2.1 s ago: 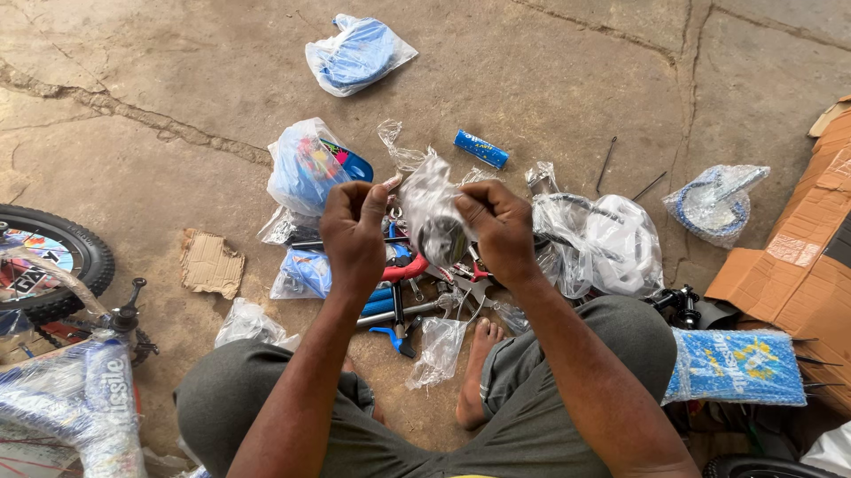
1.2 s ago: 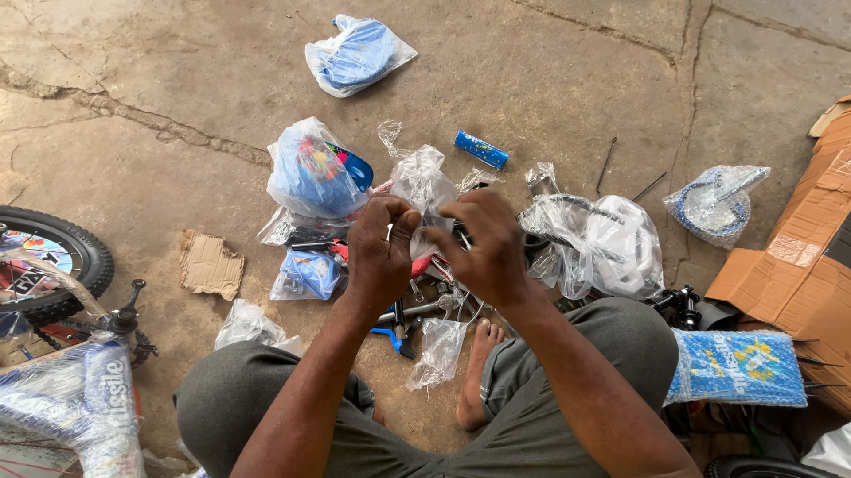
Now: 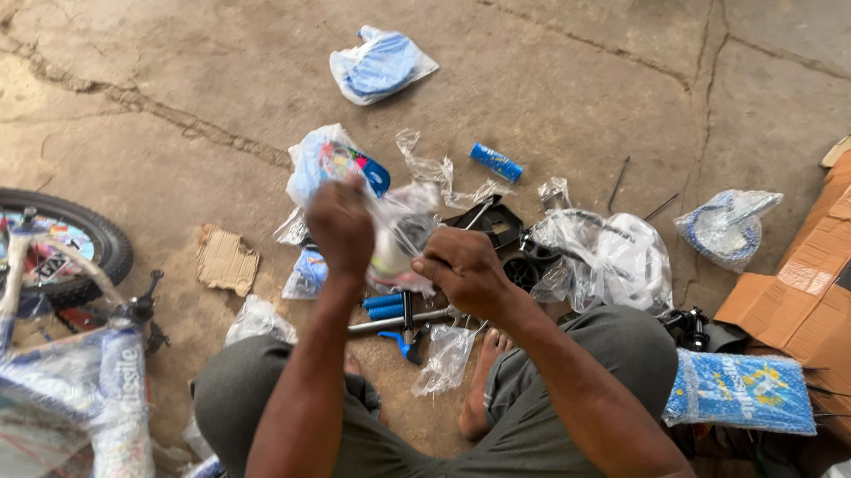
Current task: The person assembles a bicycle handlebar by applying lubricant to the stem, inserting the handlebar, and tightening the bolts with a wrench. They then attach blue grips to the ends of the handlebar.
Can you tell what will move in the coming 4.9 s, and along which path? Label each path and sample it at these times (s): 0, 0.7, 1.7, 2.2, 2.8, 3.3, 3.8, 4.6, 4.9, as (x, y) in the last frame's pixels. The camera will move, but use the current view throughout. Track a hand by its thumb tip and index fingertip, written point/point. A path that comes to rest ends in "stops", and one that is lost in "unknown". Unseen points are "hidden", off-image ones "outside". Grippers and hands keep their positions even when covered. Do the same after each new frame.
white water bottle: (396, 247) (458, 246) (446, 252) (464, 233) (471, 249) (457, 236) (443, 241) (431, 223) (423, 229)
black bottle cap: (415, 235) hidden (441, 244) (456, 192) (495, 211) (463, 187) (468, 192) (464, 218) (451, 229)
clear plastic bottle wrapper: (400, 223) (456, 218) (437, 221) (455, 178) (477, 200) (453, 212) (431, 230) hidden hidden
left hand: (356, 171)/(355, 199) (454, 248)/(430, 256) (396, 207)/(387, 230) (460, 248)/(432, 203) (483, 273)/(471, 238) (489, 274)/(423, 166) (446, 259)/(455, 211) (453, 246)/(439, 193) (437, 243)/(427, 209)
right hand: (413, 266)/(432, 267) (477, 193)/(474, 181) (482, 210)/(481, 201) (497, 194)/(486, 187) (497, 218)/(508, 184) (451, 235)/(462, 207) (506, 203)/(471, 210) (436, 244)/(465, 192) (456, 228)/(458, 203)

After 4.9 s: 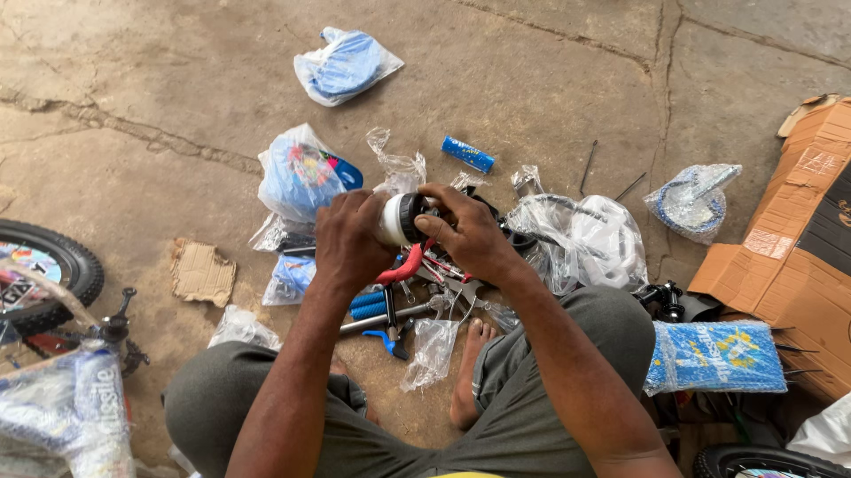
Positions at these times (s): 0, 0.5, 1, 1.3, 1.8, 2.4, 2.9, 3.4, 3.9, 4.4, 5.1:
white water bottle: (387, 220) (395, 218) (392, 215) (404, 225) (405, 219) (387, 218) (415, 234) (407, 226) (390, 232) (369, 298) (375, 261)
black bottle cap: (414, 218) (424, 216) (450, 207) (477, 228) hidden hidden hidden hidden hidden hidden hidden
clear plastic bottle wrapper: hidden hidden (394, 183) (425, 187) (413, 183) (397, 181) (433, 196) (412, 191) (382, 261) (362, 310) hidden
black bottle holder clamp: hidden hidden hidden (411, 225) (431, 217) (460, 188) hidden hidden hidden hidden hidden
left hand: (402, 234)/(389, 201) (398, 227)/(394, 194) (399, 229)/(385, 192) (418, 236)/(407, 197) (412, 231)/(401, 193) (391, 222)/(379, 189) (424, 250)/(414, 204) (411, 242)/(400, 195) (387, 254)/(377, 213) (401, 291)/(391, 277) (363, 263)/(370, 244)
right hand: (417, 216)/(420, 192) (417, 228)/(429, 187) (432, 224)/(432, 175) (470, 193)/(463, 191) (420, 217)/(439, 210) (505, 182)/(516, 193) (467, 260)/(473, 254) (428, 300)/(434, 295) (435, 206)/(409, 226) (385, 263)/(378, 271) (424, 238)/(384, 253)

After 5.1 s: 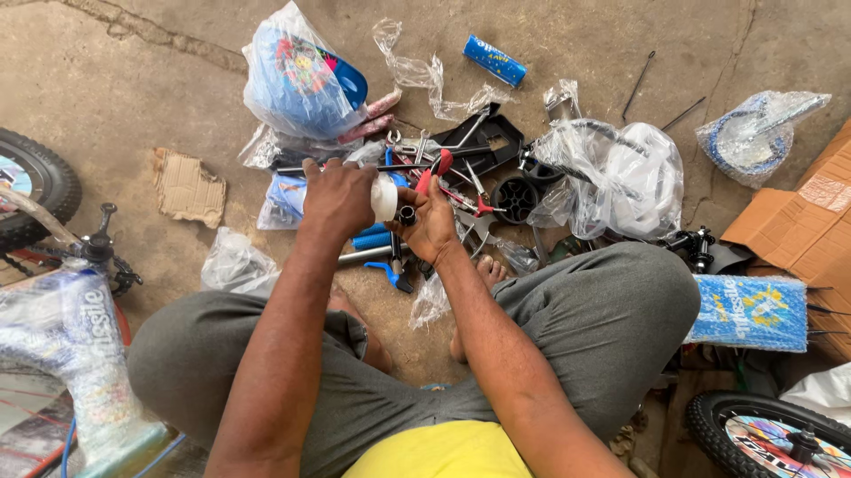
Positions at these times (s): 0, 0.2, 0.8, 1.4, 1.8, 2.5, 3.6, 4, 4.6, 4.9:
white water bottle: (379, 198) (407, 180) (378, 176) (398, 176) (378, 164) (358, 139) (367, 142) (376, 151) (384, 151) (397, 182)
black bottle cap: hidden hidden hidden hidden hidden hidden hidden hidden (405, 101) (421, 147)
clear plastic bottle wrapper: hidden hidden hidden hidden hidden (353, 155) (363, 161) (368, 169) (382, 172) (388, 194)
small black stem collar: (407, 214) hidden hidden hidden (429, 193) (419, 212) hidden hidden hidden hidden
left hand: (364, 200)/(373, 177) (396, 203)/(407, 152) (430, 196)/(418, 178) (454, 188)/(443, 168) (376, 188)/(365, 125) (381, 165)/(334, 90) (383, 173)/(343, 105) (390, 183)/(358, 111) (405, 186)/(350, 88) (420, 217)/(392, 118)
right hand: (438, 171)/(390, 187) (448, 162)/(407, 157) (442, 152)/(410, 154) (462, 151)/(427, 152) (470, 152)/(426, 164) (407, 215)/(429, 203) (420, 181)/(425, 173) (409, 216)/(421, 208) (435, 114)/(435, 91) (433, 165)/(441, 132)

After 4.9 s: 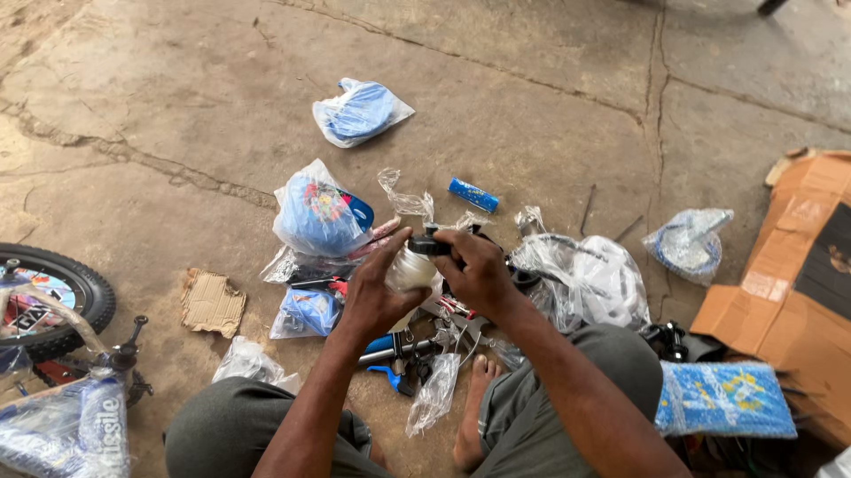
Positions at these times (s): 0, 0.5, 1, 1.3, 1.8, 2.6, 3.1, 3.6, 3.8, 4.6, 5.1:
white water bottle: (411, 270) (434, 275) (427, 284) (422, 286) (435, 288) hidden hidden hidden (254, 361) stops
black bottle cap: (428, 244) (444, 256) (434, 265) (432, 265) (448, 267) hidden hidden (225, 362) stops
clear plastic bottle wrapper: (404, 279) (431, 290) (427, 295) hidden hidden hidden hidden hidden (257, 361) stops
handlebar with red padding: (343, 289) (343, 289) (343, 289) (343, 289) (343, 289) (343, 289) (343, 289) (343, 289) (343, 289) (400, 279) (423, 264)
small black stem collar: hidden hidden hidden hidden hidden (535, 226) (489, 249) (452, 281) (454, 276) (466, 256) (489, 269)
left hand: (427, 296)/(407, 227) (438, 308)/(427, 235) (441, 303)/(420, 240) (433, 294)/(407, 235) (443, 303)/(427, 242) (436, 299)/(426, 257) (331, 304)/(310, 272) (289, 321)/(265, 323) (359, 303)/(348, 312) (403, 314)/(378, 313) (428, 290)/(420, 287)
right hand: (436, 258)/(441, 235) (457, 259)/(455, 236) (435, 264)/(433, 253) (432, 256)/(433, 250) (434, 252)/(438, 253) (570, 174)/(545, 177) (511, 207)/(490, 222) (448, 245)/(445, 265) (452, 259)/(446, 250) (471, 235)/(454, 254) (494, 252)/(480, 254)

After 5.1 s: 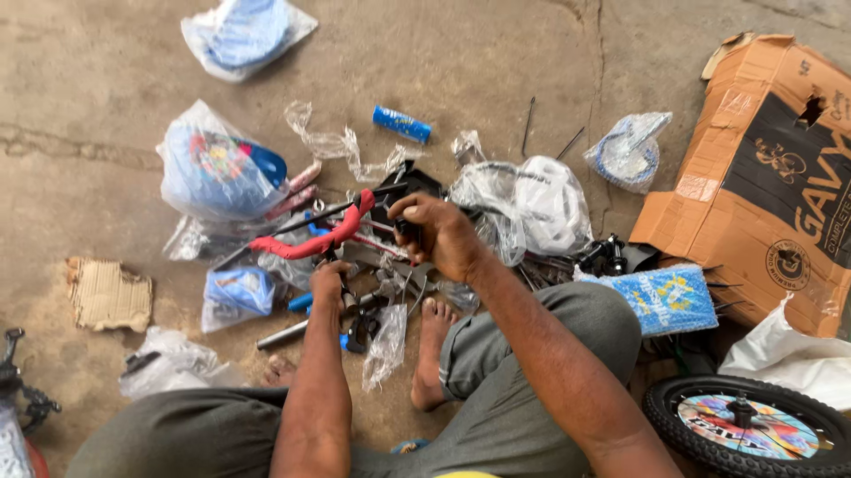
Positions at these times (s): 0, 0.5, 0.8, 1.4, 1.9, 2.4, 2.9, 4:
handlebar with red padding: (319, 244) (70, 343) outside outside outside outside outside outside
small black stem collar: (408, 231) (391, 229) (338, 292) (317, 290) hidden hidden hidden hidden
left hand: (353, 252)/(345, 250) (267, 198)/(238, 183) outside (185, 171)/(154, 181) (194, 178)/(159, 181) (163, 173)/(133, 178) (181, 176)/(148, 179) (221, 172)/(194, 187)
right hand: (411, 211)/(396, 214) (389, 208)/(372, 204) (328, 271)/(309, 266) (323, 270)/(314, 276) (296, 304)/(300, 300) (342, 289)/(348, 287) (319, 294)/(335, 287) (317, 252)/(326, 261)

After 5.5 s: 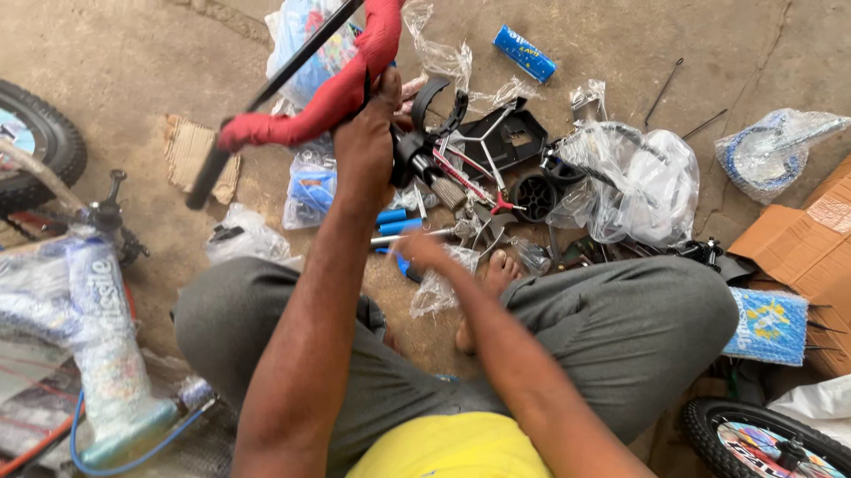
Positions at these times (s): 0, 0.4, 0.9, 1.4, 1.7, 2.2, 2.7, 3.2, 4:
handlebar with red padding: (326, 113) (326, 105) (333, 103) (344, 102) (356, 109) (346, 141) (367, 145) (364, 147) (371, 158)
black bottle holder clamp: (428, 126) (414, 117) (408, 103) (426, 115) (445, 121) (433, 115) (461, 132) (457, 134) (459, 127)
small black stem collar: hidden hidden hidden hidden hidden (534, 231) (527, 203) (512, 210) (484, 204)
left hand: (394, 74)/(398, 77) (380, 75)/(389, 70) (378, 79)/(391, 89) (385, 79)/(410, 82) (422, 80)/(425, 79) (411, 97)/(409, 79) (455, 102)/(435, 109) (438, 100)/(426, 107) (445, 100)/(427, 117)
right hand: (393, 249)/(394, 244) (383, 239)/(386, 236) (395, 256)/(391, 241) (430, 204)/(427, 198) (519, 170)/(515, 162) (540, 192)/(545, 167) (548, 149)/(521, 162) (530, 146)/(499, 166) (489, 166)/(483, 196)

